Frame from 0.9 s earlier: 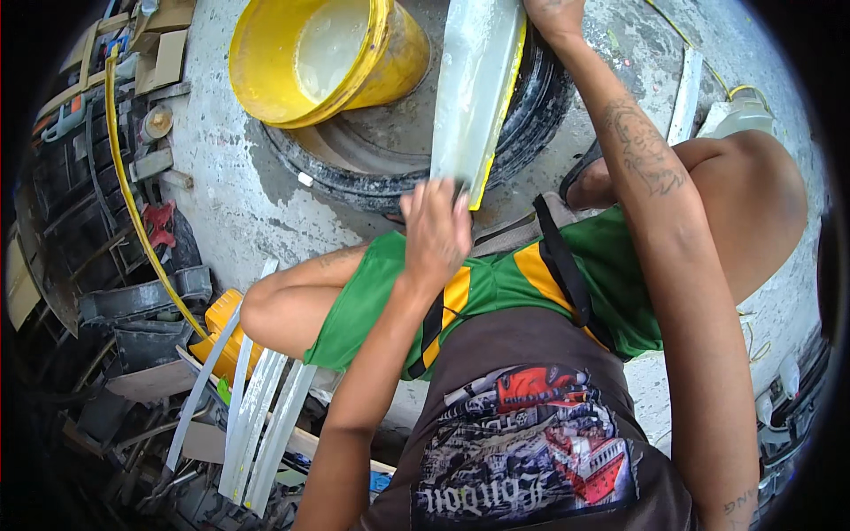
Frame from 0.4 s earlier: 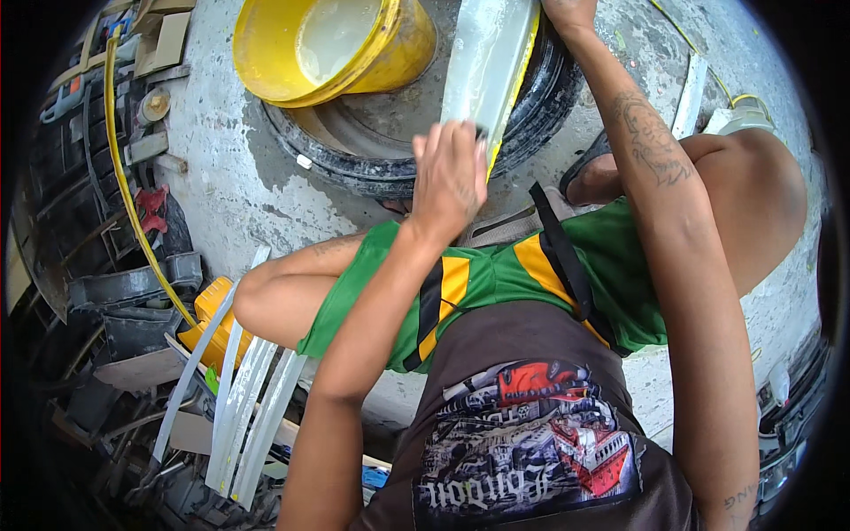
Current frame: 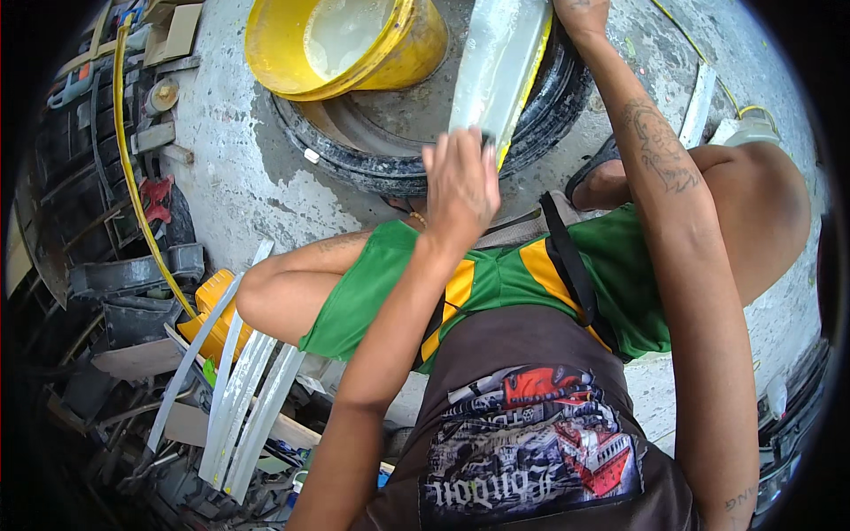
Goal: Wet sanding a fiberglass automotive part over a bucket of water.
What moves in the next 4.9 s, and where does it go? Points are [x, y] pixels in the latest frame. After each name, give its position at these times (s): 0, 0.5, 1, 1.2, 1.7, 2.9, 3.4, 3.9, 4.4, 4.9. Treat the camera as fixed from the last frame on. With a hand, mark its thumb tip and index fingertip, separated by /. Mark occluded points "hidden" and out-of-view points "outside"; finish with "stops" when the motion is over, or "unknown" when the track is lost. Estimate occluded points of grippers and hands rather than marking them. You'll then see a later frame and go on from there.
small dark sandpaper piece: [483, 139] [480, 159] [505, 106] [511, 94] [493, 134] [497, 115] [493, 115] [503, 87] [522, 9] [528, 6]
left hand: [486, 162]/[471, 140] [487, 169]/[484, 145] [505, 116]/[503, 96] [507, 119]/[505, 98] [500, 136]/[502, 107] [492, 134]/[487, 109] [499, 111]/[496, 90] [511, 83]/[509, 64] [530, 21]/[528, 3] [531, 30]/[526, 16]

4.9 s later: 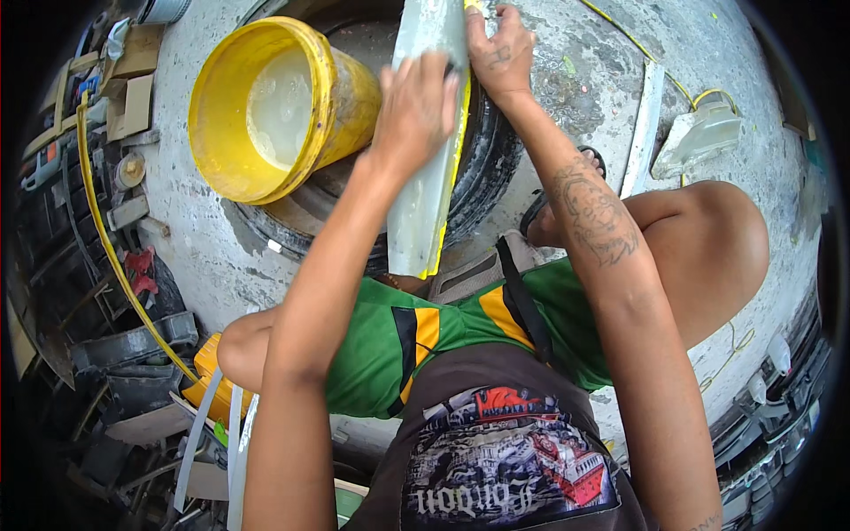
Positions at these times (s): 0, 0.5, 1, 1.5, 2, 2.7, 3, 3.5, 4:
small dark sandpaper piece: [449, 68] [446, 130] [451, 65] [446, 78] [431, 165] hidden hidden hidden hidden
long gray fiberglass part with yellow edge: [432, 113] [433, 97] [434, 103] [438, 104] [438, 99] [437, 103] [437, 93] [436, 94] [426, 93]
left hand: [456, 94]/[449, 80] [454, 125]/[447, 106] [457, 90]/[450, 72] [450, 102]/[444, 92] [440, 155]/[433, 138] [445, 91]/[442, 78] [433, 143]/[433, 124] [432, 87]/[424, 74] [313, 110]/[307, 112]
right hand: [477, 14]/[503, 10] [475, 15]/[502, 6] [469, 6]/[498, 3] [472, 12]/[500, 10] [477, 13]/[505, 11] [468, 9]/[502, 7] [460, 9]/[501, 5] stops

